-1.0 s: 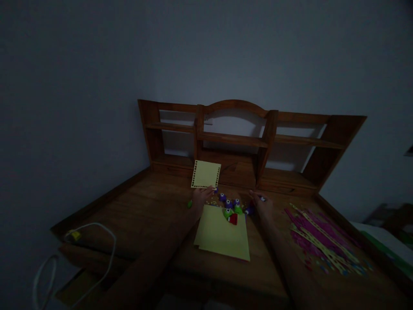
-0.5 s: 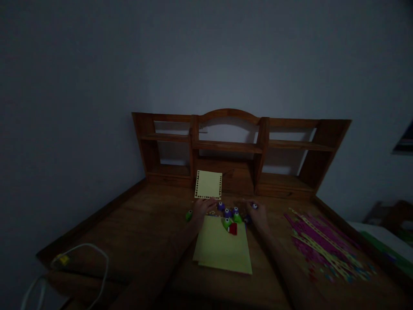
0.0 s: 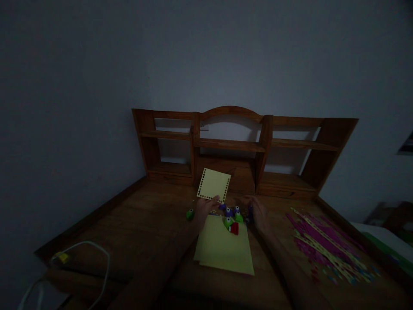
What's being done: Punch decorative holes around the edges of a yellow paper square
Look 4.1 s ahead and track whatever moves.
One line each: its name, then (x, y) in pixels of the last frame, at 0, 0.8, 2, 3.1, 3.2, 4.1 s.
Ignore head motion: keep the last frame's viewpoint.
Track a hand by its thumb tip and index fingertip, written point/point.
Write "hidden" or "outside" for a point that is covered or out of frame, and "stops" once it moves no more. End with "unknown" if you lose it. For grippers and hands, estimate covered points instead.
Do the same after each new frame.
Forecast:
yellow paper square with punched edges: (214, 185) (213, 184) (221, 189) (223, 193) (224, 193) (223, 197)
red craft punch: (234, 228) (235, 229) (249, 196) (244, 202) (244, 202) hidden
left hand: (220, 198)/(218, 201) (217, 197)/(217, 198) (225, 201)/(224, 194) (223, 200)/(223, 198) (224, 200)/(224, 199) (227, 205)/(226, 198)
right hand: (251, 199)/(246, 197) (230, 216)/(231, 212) (250, 197)/(249, 195) (247, 195)/(243, 198) (246, 196)/(244, 198) unknown

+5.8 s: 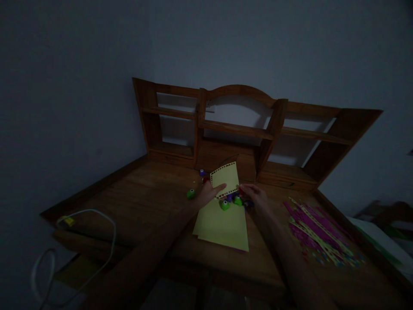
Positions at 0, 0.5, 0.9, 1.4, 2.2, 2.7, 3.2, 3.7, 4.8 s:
right hand: (242, 187)/(242, 186) (243, 187)/(242, 187) (240, 188)/(239, 188) (242, 188)/(240, 187) (240, 190)/(238, 190) (240, 190)/(240, 191) (239, 187)/(238, 188) (239, 186)/(236, 186) (231, 194)/(234, 184)

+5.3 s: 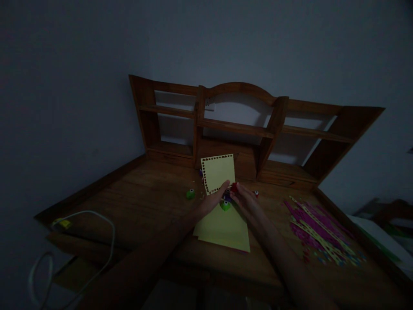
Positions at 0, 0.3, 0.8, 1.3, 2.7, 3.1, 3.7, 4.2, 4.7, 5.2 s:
yellow paper square with punched edges: (218, 173) (218, 172) (215, 175) (217, 174) (228, 168) (225, 171) (220, 176) (216, 180) (226, 177) (226, 179)
left hand: (227, 182)/(225, 177) (227, 182)/(224, 177) (231, 183)/(231, 179) (231, 184)/(233, 179) unknown
right hand: (238, 187)/(236, 185) (235, 191)/(235, 185) (230, 195)/(229, 189) (230, 197)/(231, 188) (238, 191)/(241, 182) (232, 195)/(235, 186) (234, 194)/(233, 184) (232, 194)/(233, 181) (238, 190)/(243, 175) (237, 191)/(240, 182)

